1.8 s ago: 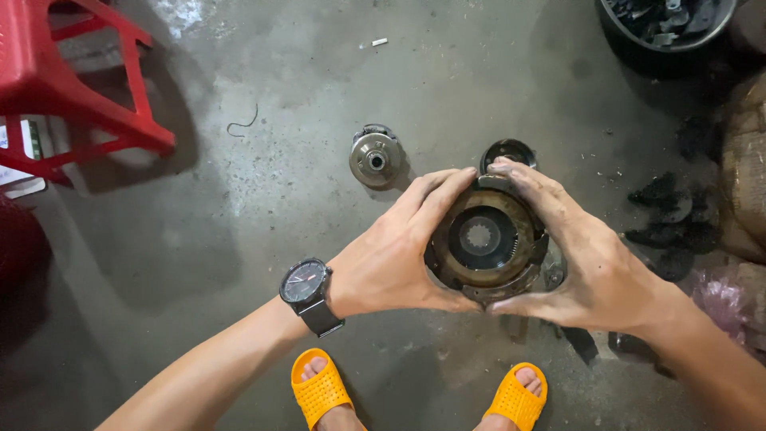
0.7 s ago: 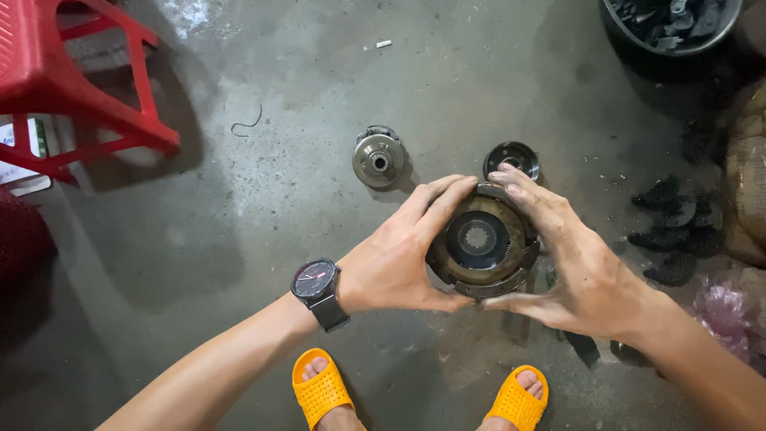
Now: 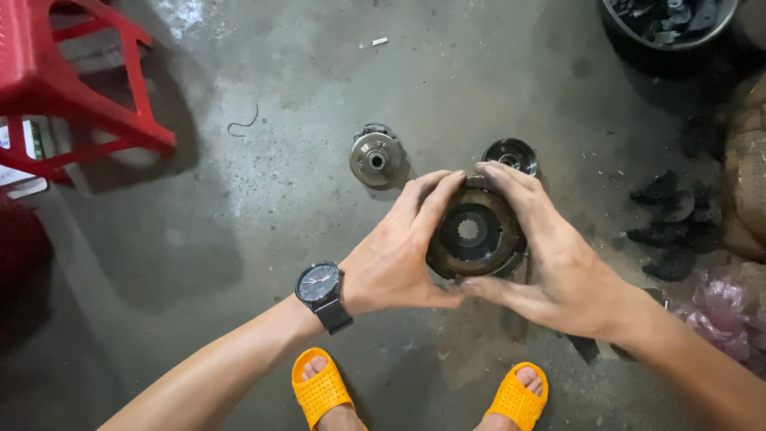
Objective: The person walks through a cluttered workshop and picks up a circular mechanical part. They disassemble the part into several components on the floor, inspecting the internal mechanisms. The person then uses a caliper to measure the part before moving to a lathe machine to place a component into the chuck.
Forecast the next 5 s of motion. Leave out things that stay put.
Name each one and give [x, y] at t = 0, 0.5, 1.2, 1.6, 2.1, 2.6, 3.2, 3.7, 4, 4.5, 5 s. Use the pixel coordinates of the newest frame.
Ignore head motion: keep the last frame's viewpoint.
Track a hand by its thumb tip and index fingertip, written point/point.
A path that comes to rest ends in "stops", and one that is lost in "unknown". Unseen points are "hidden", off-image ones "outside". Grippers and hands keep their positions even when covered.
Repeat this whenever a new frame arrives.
round clutch shoe assembly: [475, 233] [472, 235] [490, 254] [489, 255] [488, 255] [485, 255] [481, 252] [483, 254] [482, 254] [480, 252] [546, 133]
left hand: [460, 292]/[460, 172] [460, 290]/[458, 174] [480, 319]/[475, 186] [474, 315]/[473, 191] [472, 313]/[469, 192] [470, 316]/[468, 191] [466, 313]/[464, 189] [466, 314]/[467, 192] [464, 315]/[465, 193] [464, 311]/[464, 189] [552, 194]/[558, 69]
right hand: [469, 292]/[487, 168] [498, 290]/[485, 175] [505, 326]/[498, 191] [500, 317]/[500, 192] [500, 314]/[500, 196] [499, 316]/[498, 195] [504, 320]/[492, 187] [503, 311]/[496, 196] [501, 311]/[494, 195] [500, 312]/[492, 192] [592, 124]/[588, 122]

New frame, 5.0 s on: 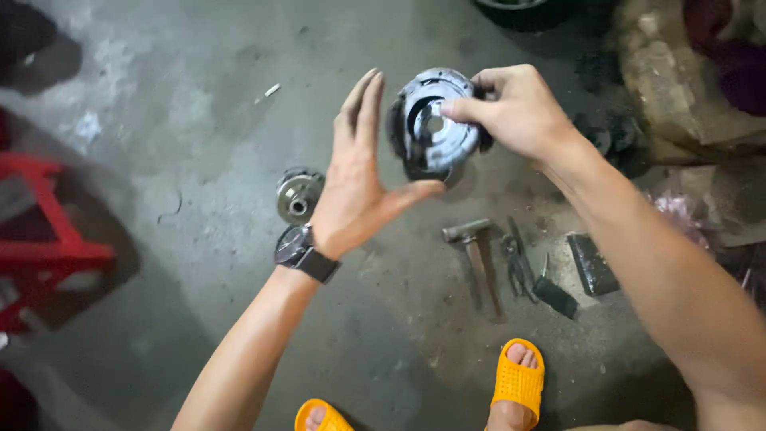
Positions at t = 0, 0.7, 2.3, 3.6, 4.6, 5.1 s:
round clutch shoe assembly: [436, 125] [461, 139] hidden hidden hidden hidden
left hand: [434, 191]/[380, 86] [397, 219]/[400, 210] unknown
right hand: [456, 110]/[456, 108] [471, 129]/[476, 120] unknown

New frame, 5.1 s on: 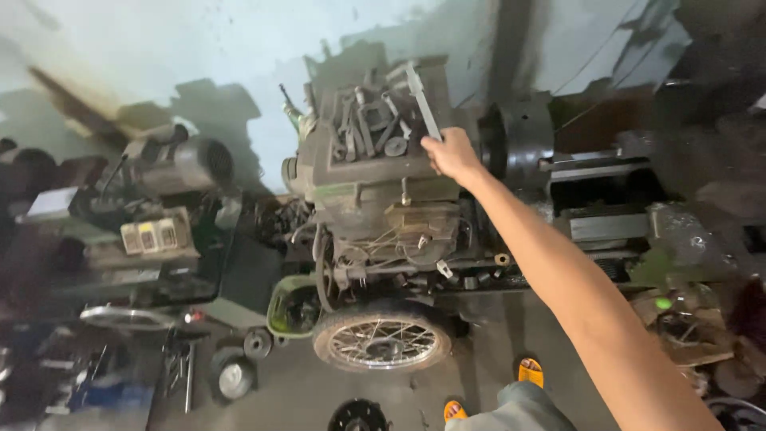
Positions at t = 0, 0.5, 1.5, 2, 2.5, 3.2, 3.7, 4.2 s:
black clutch drum: hidden hidden [369, 362] [372, 357] [406, 367] [346, 397] [342, 405] [362, 375]
steel vernier caliper: [423, 103] [403, 178] [523, 371] [448, 354] [433, 375] [392, 400] [391, 404] [408, 408]
right hand: [423, 142]/[430, 150] [432, 206]/[447, 218] [519, 317]/[499, 279] [511, 351]/[501, 327] [492, 374]/[493, 351] [449, 397]/[428, 369] [440, 401]/[424, 372] [458, 398]/[436, 366]

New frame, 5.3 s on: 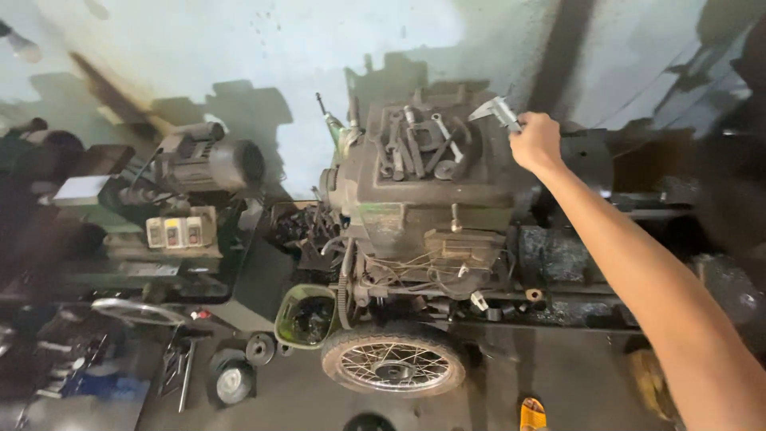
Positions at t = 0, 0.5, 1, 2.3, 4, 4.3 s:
black clutch drum: hidden hidden [477, 385] outside hidden hidden
steel vernier caliper: [503, 115] [472, 161] [472, 161] hidden hidden hidden
right hand: [517, 135]/[518, 125] [489, 156]/[493, 155] outside outside unknown

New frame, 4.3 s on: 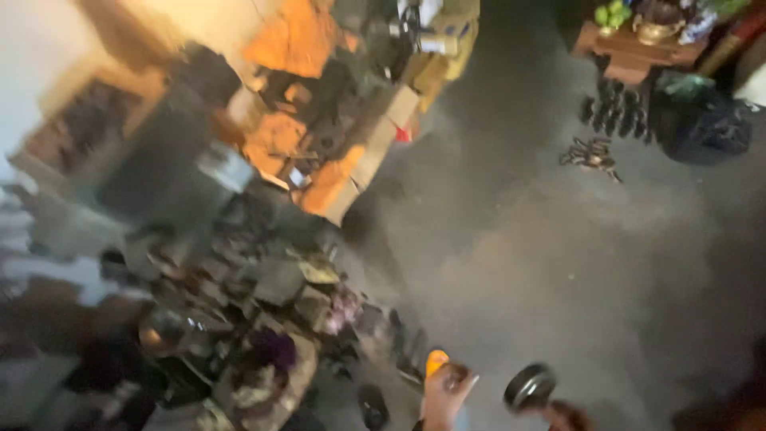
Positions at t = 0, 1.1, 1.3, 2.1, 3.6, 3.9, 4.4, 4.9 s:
black clutch drum: [530, 388] [429, 22] [425, 5] outside hidden hidden hidden hidden
left hand: [474, 381]/[468, 375] [433, 20]/[426, 2] [429, 13]/outside [360, 24]/[353, 24] [290, 58]/[284, 56] [296, 30]/[280, 24] [143, 80]/[127, 76] [113, 146]/[105, 160]
right hand: [548, 396]/[555, 392] [426, 22]/[422, 5] [422, 3]/outside outside [284, 34]/[287, 32] [275, 21]/[265, 47] [343, 52]/[344, 64] [379, 115]/[375, 111]

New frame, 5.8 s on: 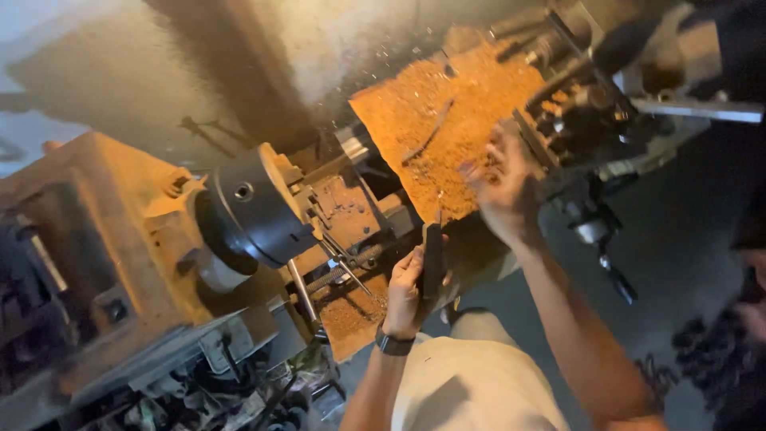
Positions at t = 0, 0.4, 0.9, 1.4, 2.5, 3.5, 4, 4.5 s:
lathe cutting tool bar: [432, 260] [425, 262] [483, 263] [534, 259] [486, 163] [503, 147] [509, 144] [512, 145]
T-handle tool post wrench: [585, 66] [585, 66] [585, 66] [585, 66] [585, 66] [583, 62] [594, 86] [539, 79]
left hand: [421, 243]/[438, 246] [413, 246]/[433, 245] [469, 254]/[479, 250] [537, 256]/[528, 241] [481, 155]/[480, 151] [490, 132]/[499, 127] [493, 133]/[498, 140] [496, 132]/[505, 129]
right hand: [461, 165]/[497, 125] [440, 311]/[455, 232] [499, 315]/[499, 253] [554, 284]/[549, 269] [527, 216]/[523, 205] [626, 112]/[618, 98] [627, 62]/[639, 78] [529, 84]/[515, 54]

